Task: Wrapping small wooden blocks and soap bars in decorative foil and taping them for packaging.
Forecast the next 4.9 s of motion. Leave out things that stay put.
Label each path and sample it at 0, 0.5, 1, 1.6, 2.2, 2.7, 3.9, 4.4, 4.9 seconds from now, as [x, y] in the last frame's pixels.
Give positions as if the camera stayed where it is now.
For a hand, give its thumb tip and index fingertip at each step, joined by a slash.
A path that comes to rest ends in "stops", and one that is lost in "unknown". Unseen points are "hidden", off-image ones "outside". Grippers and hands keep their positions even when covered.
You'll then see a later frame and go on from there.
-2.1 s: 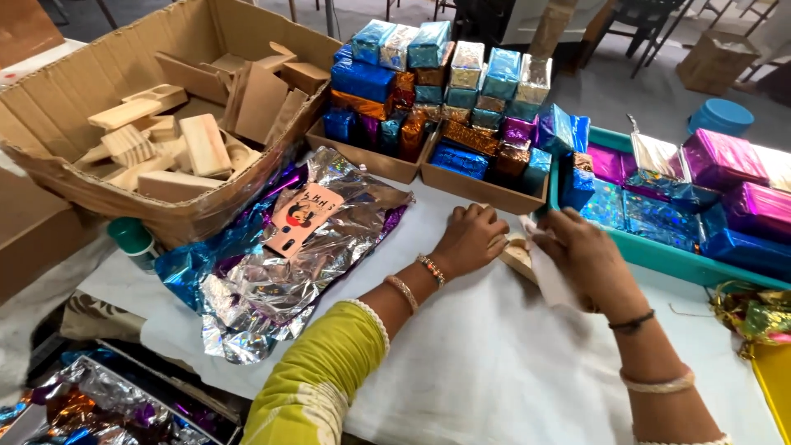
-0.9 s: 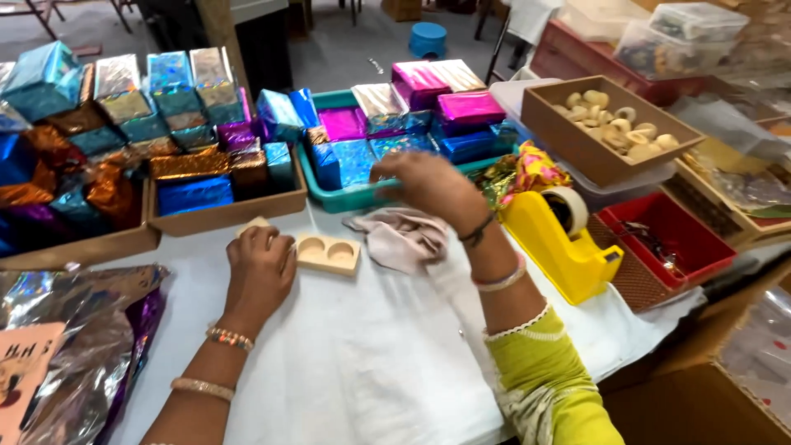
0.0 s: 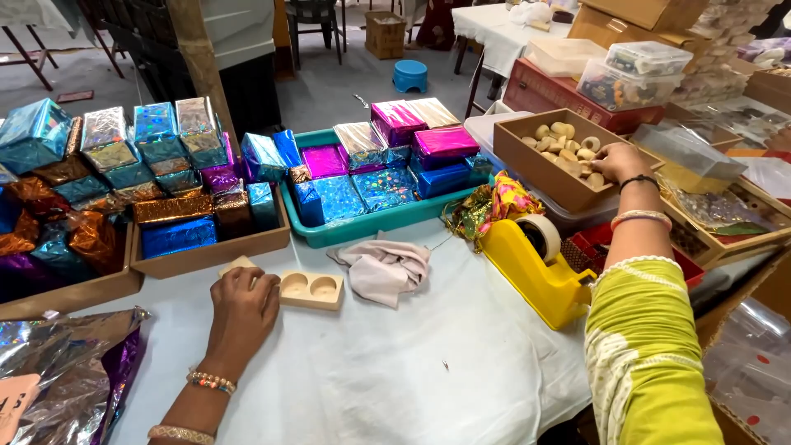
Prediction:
pale pink cloth: [386, 269] [386, 269] [386, 269] [386, 269] [386, 269] [386, 269] [373, 284] [284, 255] [298, 292]
small round wooden cup: hidden hidden hidden hidden hidden [408, 131] [256, 274] [277, 274] hidden
small round wooden cup: hidden hidden hidden hidden hidden [420, 138] [310, 331] stops
left hand: [278, 292]/[277, 280] [275, 293]/[275, 280] [277, 292]/[277, 280] [276, 291]/[276, 283] [277, 290]/[277, 281] [291, 284]/[288, 261] [276, 277]/[261, 249] [299, 281]/[288, 256] [288, 282]/[281, 262]
right hand: [589, 166]/[595, 162] [595, 157]/[599, 139] [575, 163]/[584, 152] [585, 151]/[591, 142] [603, 139]/[616, 141] [419, 149]/[420, 128] [331, 271]/[315, 270] [303, 259]/[297, 249] [285, 278]/[296, 275]

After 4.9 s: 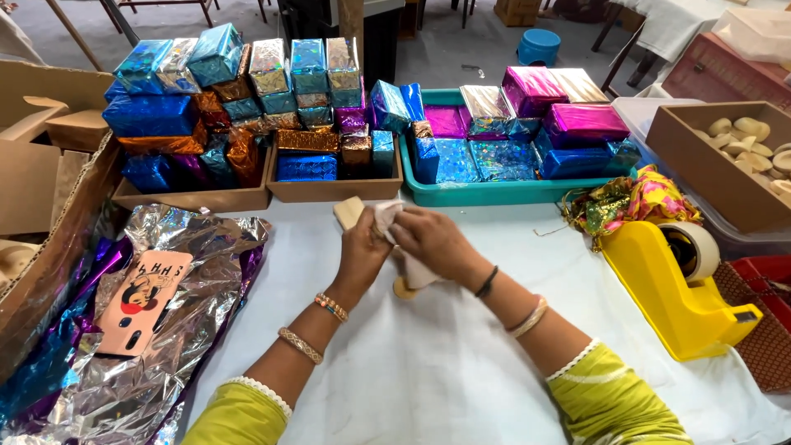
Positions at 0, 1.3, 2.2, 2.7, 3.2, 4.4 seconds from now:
pale pink cloth: [405, 247] [521, 229] [520, 245] [439, 241] [443, 237] [430, 226]
wooden two-hole box with swivel lid: [356, 216] [400, 238] [411, 242] stops
small round wooden cup: [403, 288] [402, 283] [426, 245] stops
left hand: [391, 237]/[388, 216] [385, 236]/[388, 225] [407, 253]/[402, 229] [411, 259]/[403, 227] [412, 259]/[399, 222] [409, 258]/[404, 212]
right hand: [393, 231]/[403, 231] [411, 297]/[405, 271] [473, 245]/[478, 217] [429, 243]/[414, 226] [434, 249]/[431, 229] [422, 210]/[428, 212]

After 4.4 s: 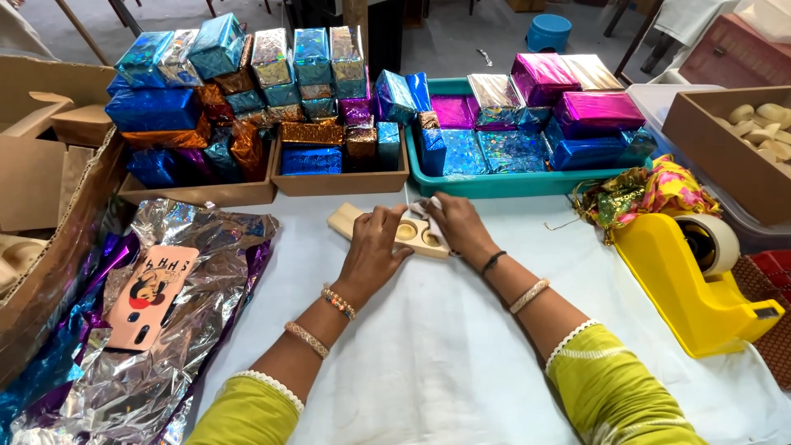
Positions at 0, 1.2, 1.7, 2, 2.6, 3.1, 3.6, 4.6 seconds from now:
pale pink cloth: [433, 220] [520, 222] [520, 222] [513, 228] [393, 214] [450, 219] [424, 253] [548, 245]
wooden two-hole box with swivel lid: [413, 235] [418, 243] [414, 236] [407, 237] [399, 237] [403, 209] [426, 216] [403, 230]
left hand: [412, 253]/[406, 207] [430, 267]/[422, 214] [404, 252]/[408, 206] [404, 262]/[394, 218] [417, 252]/[394, 220] [406, 225]/[374, 219] [427, 239]/[404, 215] [399, 249]/[388, 219]
right hand: [425, 204]/[431, 206] [430, 260]/[422, 219] [421, 257]/[420, 218] [500, 256]/[486, 197] [409, 244]/[401, 219] [461, 180]/[433, 190] [458, 208]/[418, 195] [505, 214]/[521, 207]

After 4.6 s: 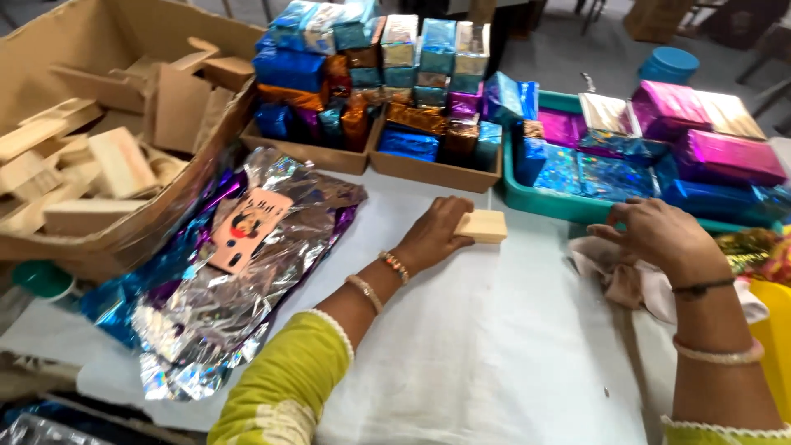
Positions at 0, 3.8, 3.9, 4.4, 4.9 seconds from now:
wooden two-hole box with swivel lid: [481, 226] [465, 200] [468, 200] [465, 211] [465, 211]
silver and orange foil sheet: hidden outside outside [387, 436] [472, 279]
left hand: [471, 244]/[468, 212] outside [63, 410]/[76, 408] [400, 358]/[390, 343] outside
right hand: [591, 235]/[609, 233] [476, 222]/[474, 228] [469, 227]/[467, 234] [400, 366]/[377, 333] [467, 229]/[462, 233]

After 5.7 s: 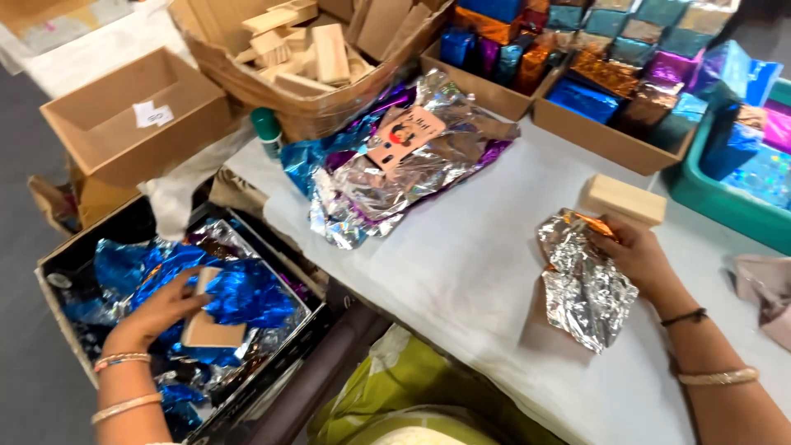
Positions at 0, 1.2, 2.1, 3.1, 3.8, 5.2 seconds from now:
silver and orange foil sheet: [583, 279] [663, 288] [699, 289] outside stops
orange foil-wrapped block: [533, 68] [566, 70] [555, 65] [730, 221] [733, 235] [725, 240]
left hand: [212, 302]/[208, 274] [565, 67]/[584, 51] [552, 81]/[557, 53] [731, 224]/[765, 197] [729, 239]/[743, 202] [730, 224]/[730, 205]
right hand: [592, 235]/[589, 235] [618, 256]/[617, 243] [625, 275]/[626, 244] [737, 230]/[756, 209] [751, 232]/[764, 219] [764, 216]/[767, 217]

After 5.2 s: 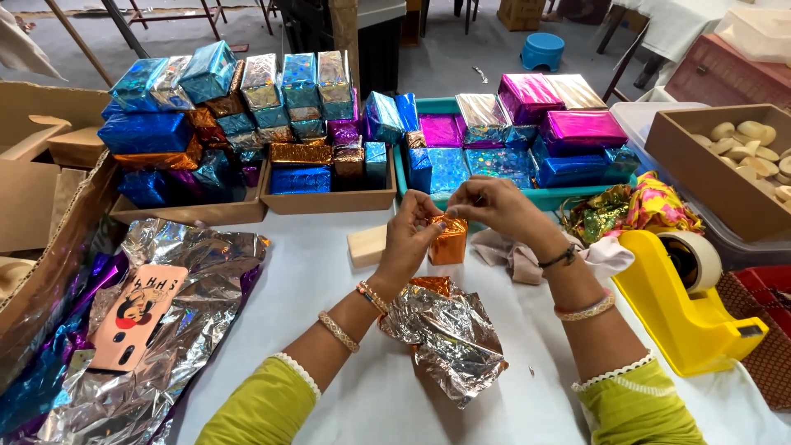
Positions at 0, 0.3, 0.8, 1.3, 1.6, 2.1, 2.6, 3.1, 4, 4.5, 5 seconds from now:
left hand: [444, 223]/[434, 211] [444, 222]/[435, 210] [446, 225]/[447, 214] [448, 229]/[454, 212] [451, 228]/[446, 208] [449, 226]/[445, 214] [449, 224]/[443, 214] [451, 227]/[450, 211] [452, 224]/[439, 208] [453, 225]/[441, 202] [455, 226]/[441, 202]
right hand: [453, 209]/[456, 207] [452, 213]/[458, 207] [463, 197]/[460, 200] [459, 209]/[462, 209] [464, 204]/[458, 210] [463, 212]/[458, 207] [464, 210]/[470, 202] [465, 221]/[463, 211] [456, 214]/[457, 202] [450, 210]/[465, 204] [452, 197]/[466, 202]

